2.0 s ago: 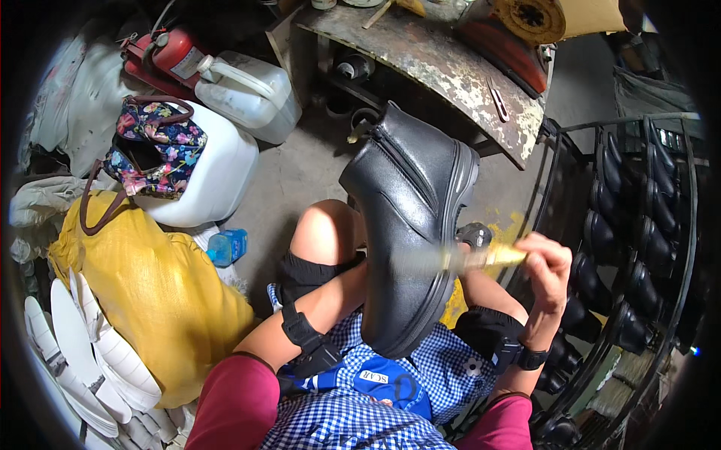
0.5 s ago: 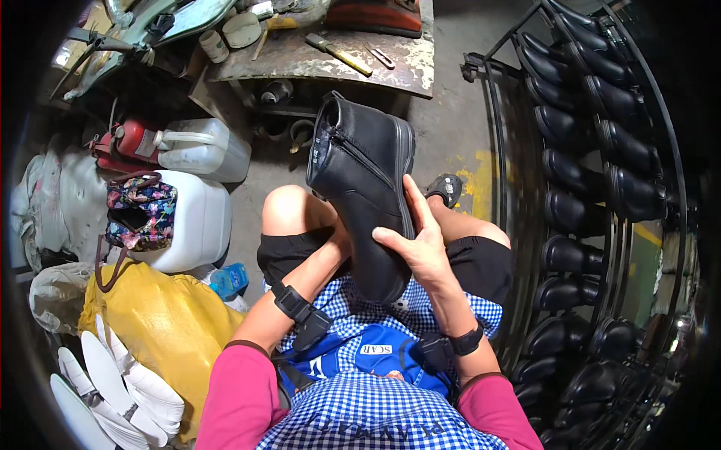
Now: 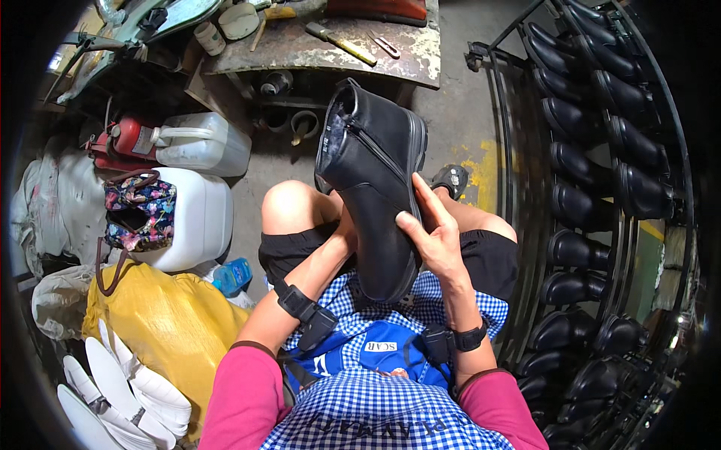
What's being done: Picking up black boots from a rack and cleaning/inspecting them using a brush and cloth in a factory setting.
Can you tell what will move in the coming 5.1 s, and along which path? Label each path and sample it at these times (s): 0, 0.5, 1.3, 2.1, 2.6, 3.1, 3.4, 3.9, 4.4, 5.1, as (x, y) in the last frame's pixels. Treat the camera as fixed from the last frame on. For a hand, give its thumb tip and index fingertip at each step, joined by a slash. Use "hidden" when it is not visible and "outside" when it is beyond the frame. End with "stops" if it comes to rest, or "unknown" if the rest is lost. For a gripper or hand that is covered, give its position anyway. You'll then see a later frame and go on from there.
black ankle boot: (375, 186) (443, 199) (642, 275) stops
black ankle boot: (644, 193) (644, 193) (644, 193) (616, 242) (421, 203) (419, 165) (418, 168) (428, 173) (395, 196) (526, 202)
left hand: (373, 188)/(391, 187) (352, 177)/(381, 182) (370, 176)/(386, 192) (386, 189)/(394, 201) (399, 170)/(401, 163) (413, 190)/(358, 136) (414, 192)/(360, 138) (420, 195)/(371, 137) (365, 167)/(391, 162) (355, 152)/(386, 149)
right hand: (406, 213)/(416, 176) (439, 229)/(459, 193) (658, 219)/(664, 235) (612, 264)/(619, 256) (462, 236)/(479, 201) (416, 206)/(416, 216) (415, 205)/(413, 219) (429, 211)/(421, 226) (529, 214)/(502, 213) (574, 220)/(574, 227)

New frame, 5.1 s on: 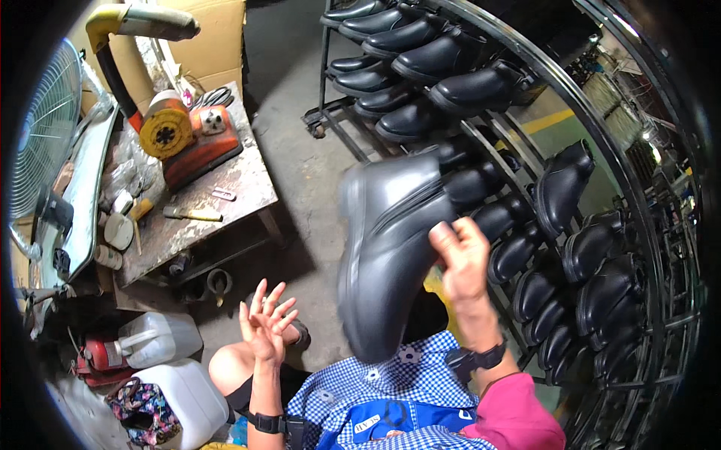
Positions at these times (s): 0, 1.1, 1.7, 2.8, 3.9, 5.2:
black ankle boot: (389, 247) (568, 184) stops
black ankle boot: (479, 90) (472, 93) (348, 306) (311, 329) (327, 303) (497, 102)
left hand: (241, 304)/(266, 282) (287, 286)/(307, 280) (285, 288)/(320, 282) (271, 293)/(301, 294) (273, 283)/(294, 295) (350, 262)/(347, 258)
right hand: (434, 231)/(440, 235) (506, 79)/(515, 78) (364, 311)/(359, 303) (339, 342)/(350, 347) (349, 338)/(352, 322) (432, 53)/(456, 39)

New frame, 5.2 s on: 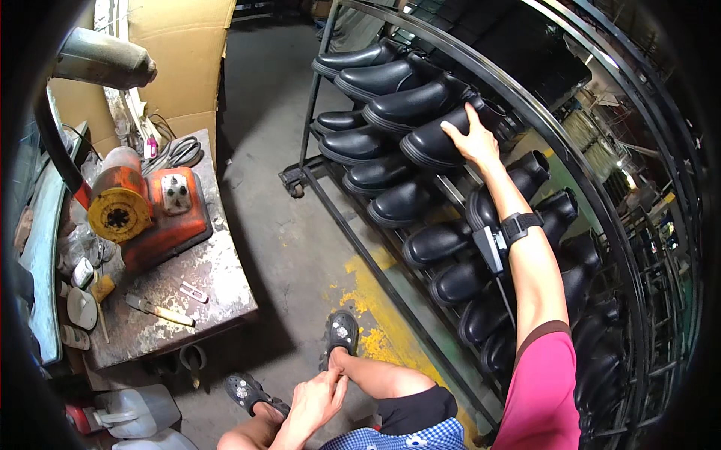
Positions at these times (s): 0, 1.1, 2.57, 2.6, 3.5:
black ankle boot: (448, 139) (328, 373) (285, 347) (285, 347) (295, 378)
left hand: (345, 381)/(340, 372) (283, 363)/(321, 346) (309, 378)/(230, 361) (310, 378)/(231, 361) (252, 373)/(291, 350)
right hand: (444, 125)/(471, 106) (371, 413)/(375, 371) (314, 379)/(319, 389) (317, 378)/(320, 389) (360, 392)/(372, 328)

